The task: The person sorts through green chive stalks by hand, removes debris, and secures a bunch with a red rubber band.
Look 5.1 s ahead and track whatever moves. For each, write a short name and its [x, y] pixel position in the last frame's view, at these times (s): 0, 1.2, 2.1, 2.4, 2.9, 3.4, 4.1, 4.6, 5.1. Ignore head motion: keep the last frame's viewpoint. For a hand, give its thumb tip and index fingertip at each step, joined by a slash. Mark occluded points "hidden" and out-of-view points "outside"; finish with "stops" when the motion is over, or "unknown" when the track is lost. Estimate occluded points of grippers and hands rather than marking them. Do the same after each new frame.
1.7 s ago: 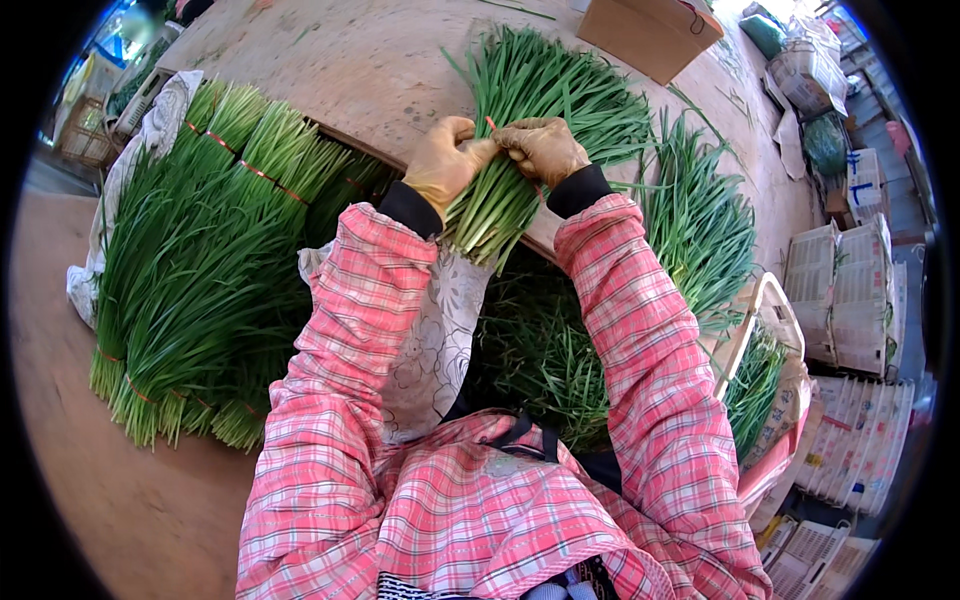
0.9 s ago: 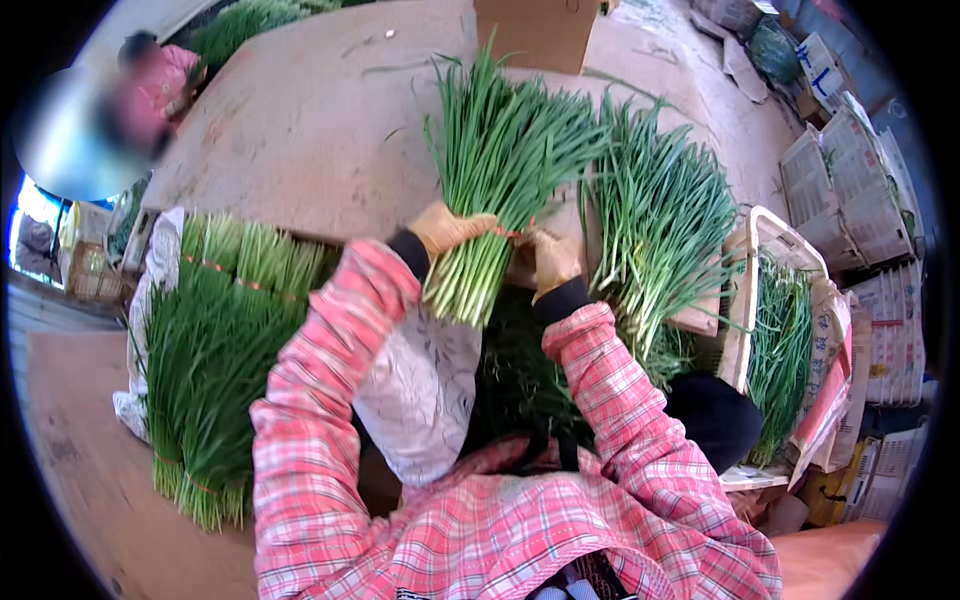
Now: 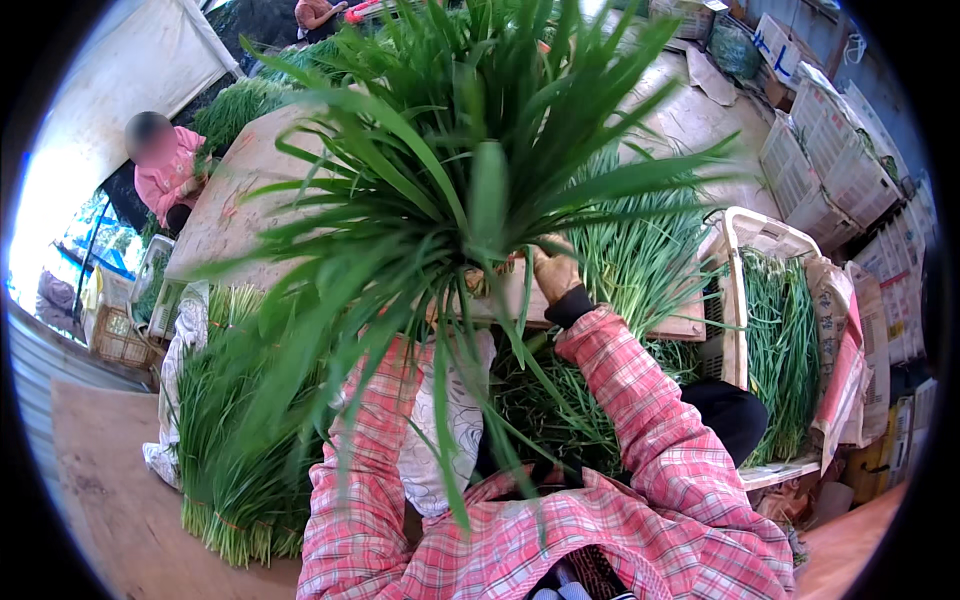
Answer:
bunch of green chives: [473, 202] [487, 226] [490, 218] [474, 228] [469, 229] stops
left hand: [477, 247]/[472, 222] [466, 304]/[422, 244] [460, 291]/[419, 234] [398, 340]/[364, 278] [389, 296]/[385, 273] [406, 316]/[400, 301] [400, 304]/[407, 310] [393, 287]/[392, 289] [395, 306]/[400, 311]
right hand: [522, 249]/[516, 239] [491, 282]/[487, 288] [514, 268]/[506, 278] [520, 269]/[515, 261] [474, 289]/[473, 280] [431, 312]/[427, 308] [421, 310]/[433, 308] [465, 312]/[475, 305] [434, 310]/[440, 301]

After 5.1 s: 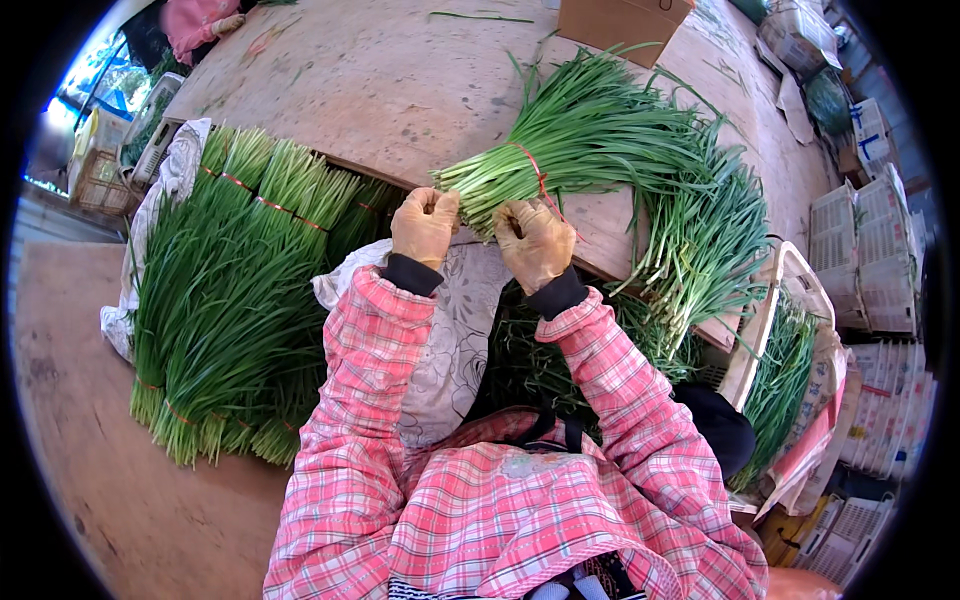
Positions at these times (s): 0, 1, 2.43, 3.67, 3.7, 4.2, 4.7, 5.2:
bunch of green chives: [561, 142] [567, 140] [580, 141] [550, 105] [549, 104] [559, 96] [547, 102] [563, 109]
red tie band: [534, 165] [536, 165] [540, 170] [490, 126] [490, 124] [496, 124] [494, 128] [506, 133]
left hand: [443, 194]/[444, 201] [467, 201]/[478, 181] [533, 243]/[517, 151] [483, 161]/[475, 114] [483, 158]/[478, 114] [488, 157]/[481, 115] [489, 154]/[484, 114] [486, 169]/[476, 95]
right hand: [495, 216]/[504, 207] [512, 293]/[516, 285] [545, 303]/[554, 287] [665, 141]/[661, 142] [668, 140]/[663, 141] [537, 128]/[535, 117] [665, 155]/[665, 155] [537, 175]/[535, 134]

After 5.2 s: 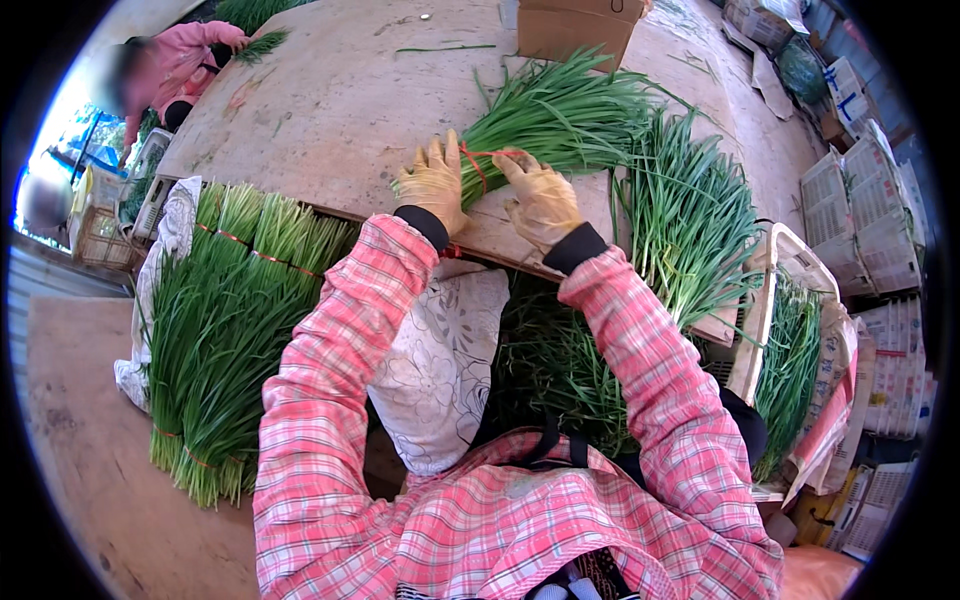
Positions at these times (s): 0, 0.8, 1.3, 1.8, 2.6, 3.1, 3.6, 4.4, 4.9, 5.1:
bunch of green chives: [528, 132] [511, 141] [517, 146] [507, 144] [503, 155] stops
red tie band: [475, 165] [470, 183] [481, 190] [472, 180] [483, 181] [491, 181] stops
left hand: [464, 201]/[443, 132] [474, 229]/[433, 150] [481, 231]/[447, 155] [478, 197]/[430, 156] [440, 204]/[448, 212] [457, 209]/[457, 223] [453, 215]/[454, 225] [458, 213]/[456, 223] [464, 215]/[458, 226] [467, 217]/[459, 229]
right hand: [512, 202]/[504, 161] [492, 175]/[484, 161] [511, 191]/[507, 185] [520, 177]/[518, 164] [478, 290]/[490, 282] [530, 324]/[539, 328] [492, 253]/[494, 237] [487, 293]/[491, 289] [490, 271]/[497, 269] [491, 284]/[495, 283]

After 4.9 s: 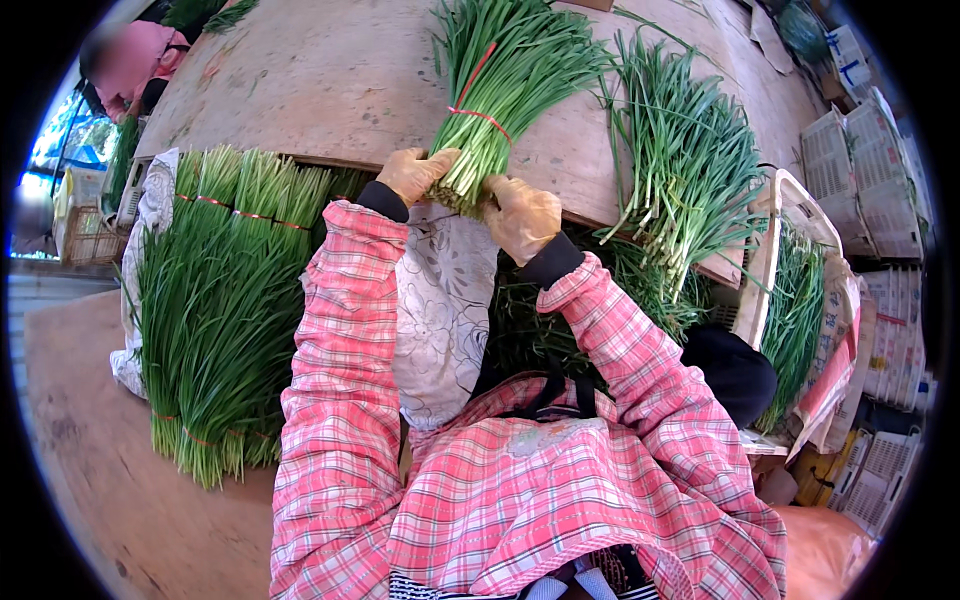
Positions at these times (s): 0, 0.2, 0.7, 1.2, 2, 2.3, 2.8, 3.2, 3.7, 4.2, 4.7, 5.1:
left hand: [454, 151]/[448, 164] [457, 152]/[450, 167] [458, 151]/[450, 168] [455, 153]/[444, 170] [456, 154]/[446, 167] [457, 153]/[448, 168] [457, 160]/[450, 166] [461, 153]/[442, 148] [468, 152]/[455, 124] [468, 153]/[438, 122] [465, 153]/[452, 125] [468, 154]/[447, 120]
right hand: [485, 207]/[492, 205] [487, 220]/[491, 219] [468, 159]/[479, 161] [490, 169]/[499, 172] [488, 139]/[497, 131] [548, 166]/[546, 160] [483, 161]/[486, 146] [530, 264]/[530, 258] [499, 147]/[510, 151] [518, 191]/[527, 193] [493, 182]/[496, 187] [502, 150]/[507, 155]

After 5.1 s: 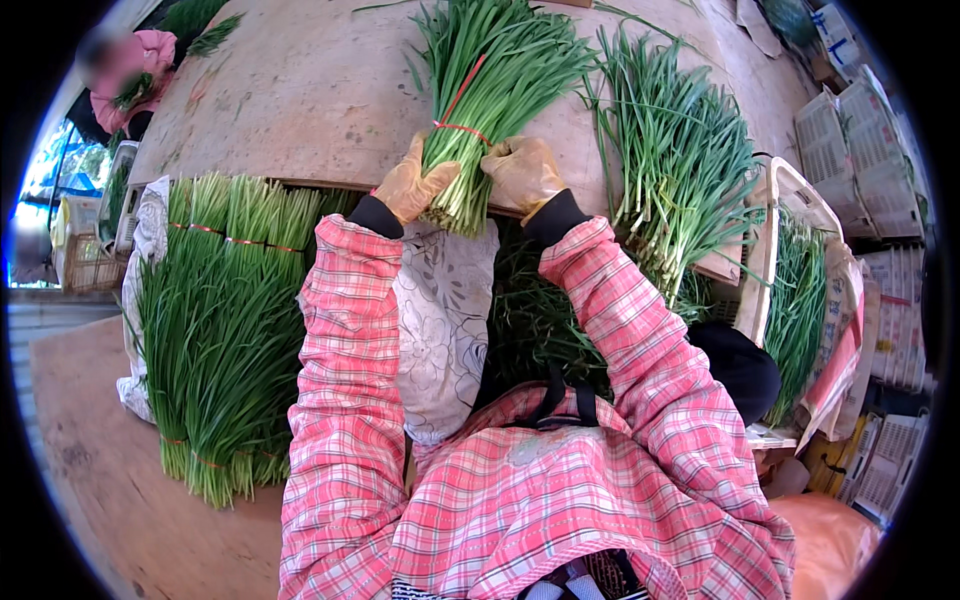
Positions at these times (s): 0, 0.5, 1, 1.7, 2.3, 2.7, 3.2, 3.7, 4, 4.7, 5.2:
bunch of green chives: [480, 102] [480, 100] [479, 97] [479, 107] [482, 102] [485, 99] [481, 96] [485, 96] [488, 94] [501, 80] [512, 117]
red tie band: [462, 129] [460, 129] [460, 138] [464, 131] [463, 135] [464, 135] [459, 135] [466, 133] [469, 132] [485, 111] [475, 161]
left hand: [451, 167]/[430, 134] [454, 167]/[437, 137] [476, 182]/[413, 126] [451, 150]/[420, 126] [476, 163]/[416, 123] [484, 168]/[421, 125] [480, 158]/[432, 134] [486, 157]/[432, 134] [485, 157]/[432, 134] [484, 172]/[452, 105] [471, 172]/[431, 110]
right hand: [486, 162]/[492, 166] [480, 155]/[488, 158] [506, 88]/[523, 101] [682, 80]/[678, 75] [477, 194]/[484, 186] [477, 203]/[480, 199] [484, 189]/[483, 184] [492, 186]/[494, 179] [485, 216]/[487, 212] [483, 97]/[467, 108] [491, 192]/[484, 187]

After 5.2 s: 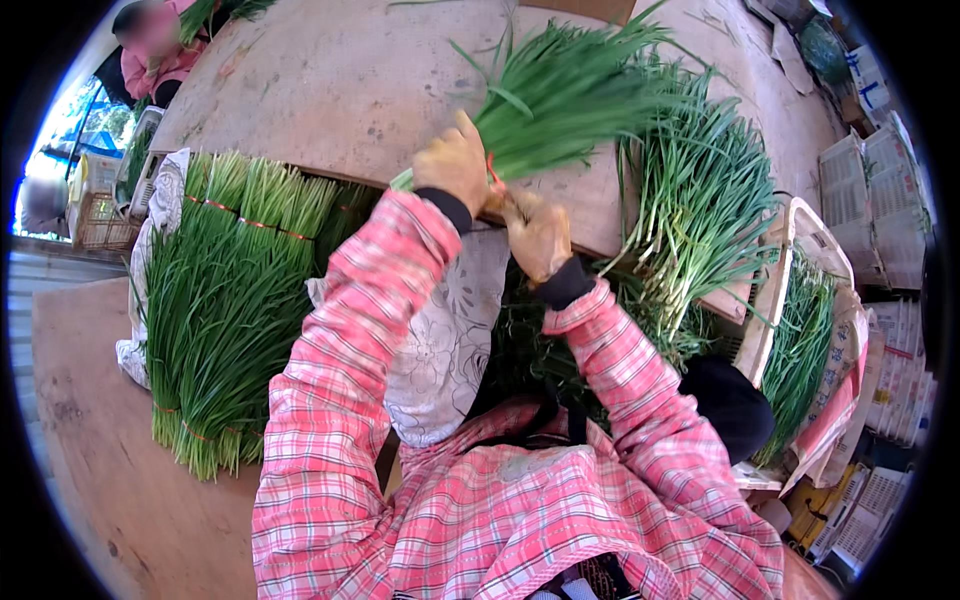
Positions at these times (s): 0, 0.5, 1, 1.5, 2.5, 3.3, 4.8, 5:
bunch of green chives: [533, 127] [540, 112] [523, 117] [534, 118] [442, 334] [455, 352] [476, 351] [474, 362]
red tie band: [492, 168] hidden hidden hidden hidden hidden hidden [332, 388]
left hand: [487, 179]/[453, 113] [500, 181]/[450, 104] [495, 167]/[464, 108] [480, 146]/[461, 108] [347, 377]/[325, 341] [396, 383]/[350, 338] [403, 380]/[406, 339] [401, 386]/[414, 347]
right hand: [504, 201]/[498, 195] [525, 182]/[512, 179] [526, 185]/[517, 179] [531, 181]/[523, 185] [647, 354]/[647, 336] [600, 407]/[602, 401] [582, 362]/[583, 358] [633, 346]/[635, 338]

